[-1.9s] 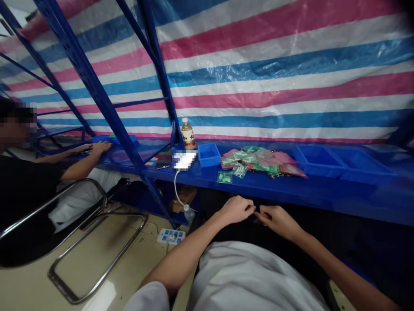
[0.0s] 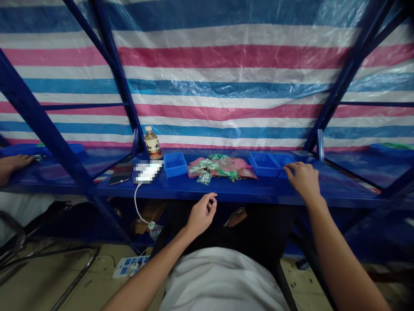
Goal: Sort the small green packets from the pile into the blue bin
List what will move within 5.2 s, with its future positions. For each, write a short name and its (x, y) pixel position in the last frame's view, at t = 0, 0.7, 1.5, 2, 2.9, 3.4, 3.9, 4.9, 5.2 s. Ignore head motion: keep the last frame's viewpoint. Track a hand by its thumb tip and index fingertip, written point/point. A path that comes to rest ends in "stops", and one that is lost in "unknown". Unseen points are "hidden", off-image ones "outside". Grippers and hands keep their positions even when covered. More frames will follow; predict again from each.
small pink packet: hidden hidden (272, 142) (268, 163) (267, 161) hidden hidden (264, 164) (264, 164)
green packet with silvery contents: (204, 177) (204, 177) (204, 177) (204, 177) (204, 177) (204, 177) (204, 177) (215, 194) (226, 207)
left hand: (215, 203)/(217, 196) (219, 206)/(222, 202) (221, 210)/(225, 204) (223, 216)/(227, 209) (224, 218)/(228, 211) (223, 218)/(227, 216) (224, 218)/(228, 217) (210, 199)/(213, 195) (225, 209)/(225, 211)
right hand: (285, 166)/(285, 167) (248, 181)/(245, 179) (275, 164)/(273, 149) (267, 170)/(266, 166) (264, 172)/(266, 167) (255, 174)/(259, 167) unknown

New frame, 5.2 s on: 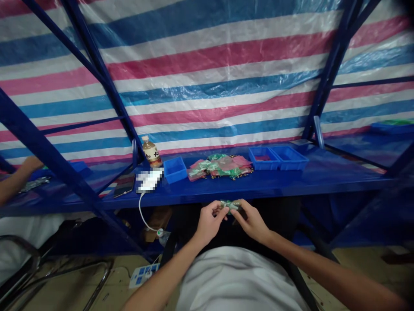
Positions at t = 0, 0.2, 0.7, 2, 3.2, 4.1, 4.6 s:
small green packet: hidden hidden hidden hidden (216, 190) (219, 194) (246, 170)
left hand: (228, 208)/(228, 210) (229, 211)/(227, 213) (227, 213)/(227, 219) (230, 215)/(229, 222) (214, 196)/(217, 200) (215, 197)/(216, 198) (213, 196)/(215, 196)
right hand: (233, 210)/(231, 207) (234, 207)/(233, 208) (290, 159)/(287, 152) (231, 186)/(225, 179) (231, 208)/(220, 202) (230, 207)/(219, 199) (246, 184)/(242, 169)

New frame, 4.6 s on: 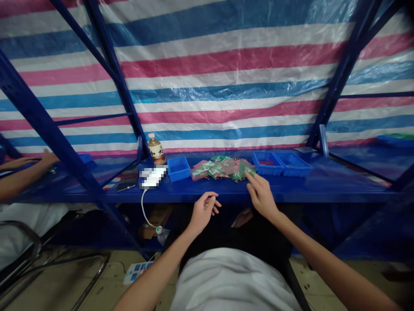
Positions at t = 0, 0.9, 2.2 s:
small green packet: (250, 173) (288, 162) (288, 162)
right hand: (249, 186)/(246, 172) (260, 177)/(260, 169) (233, 195)/(229, 183)

